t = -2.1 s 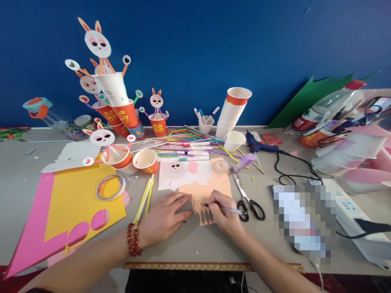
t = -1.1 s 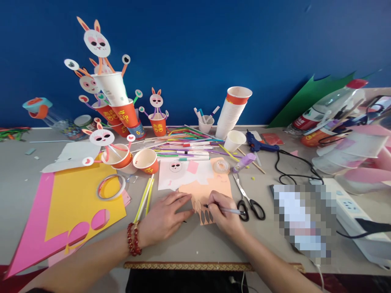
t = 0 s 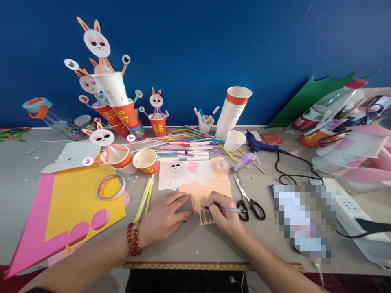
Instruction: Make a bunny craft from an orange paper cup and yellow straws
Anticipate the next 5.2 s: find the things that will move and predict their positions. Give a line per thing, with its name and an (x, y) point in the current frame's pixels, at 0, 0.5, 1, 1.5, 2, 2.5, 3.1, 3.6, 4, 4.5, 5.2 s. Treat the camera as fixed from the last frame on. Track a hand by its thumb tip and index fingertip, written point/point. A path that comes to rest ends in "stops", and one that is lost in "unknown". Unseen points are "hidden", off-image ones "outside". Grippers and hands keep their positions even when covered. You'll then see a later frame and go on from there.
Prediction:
gray gel pen: (224, 209) (223, 210) (223, 210) (228, 206) (229, 221) (223, 221) (233, 219) (242, 221) hidden hidden hidden
black pen cap: (185, 221) (185, 221) (185, 221) (185, 221) (181, 209) (194, 217) (204, 211) hidden hidden hidden hidden
left hand: (181, 217)/(194, 213) (181, 218)/(194, 212) (181, 217)/(194, 213) (181, 217)/(194, 211) (189, 211)/(194, 203) (195, 219)/(204, 214) (218, 217)/(222, 197) (234, 229)/(239, 214) (188, 154)/(187, 157) (198, 145)/(197, 138) (209, 204)/(205, 204)
right hand: (211, 204)/(214, 211) (211, 205)/(214, 213) (211, 206)/(213, 214) (216, 201)/(216, 208) (212, 214)/(210, 215) (207, 220)/(205, 217) (222, 205)/(214, 222) (229, 206)/(214, 215) (207, 201)/(202, 211) (204, 203)/(207, 216) (218, 201)/(212, 200)

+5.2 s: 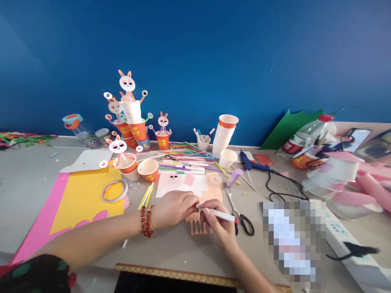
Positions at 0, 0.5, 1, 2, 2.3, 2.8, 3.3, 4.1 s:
white marker with red end: (218, 214) (221, 243) (298, 241) (206, 215) stops
red marker cap: (196, 206) (190, 245) (158, 212) hidden hidden hidden hidden hidden
left hand: (198, 209)/(196, 211) (191, 237)/(176, 258) (163, 215)/(155, 230) (177, 218)/(184, 218) stops
right hand: (205, 205)/(202, 206) (199, 242)/(194, 249) (262, 219)/(251, 225) (196, 213)/(197, 217) (195, 213)/(197, 218) (194, 212)/(197, 218) (193, 212)/(197, 218) (196, 216)/(198, 220)

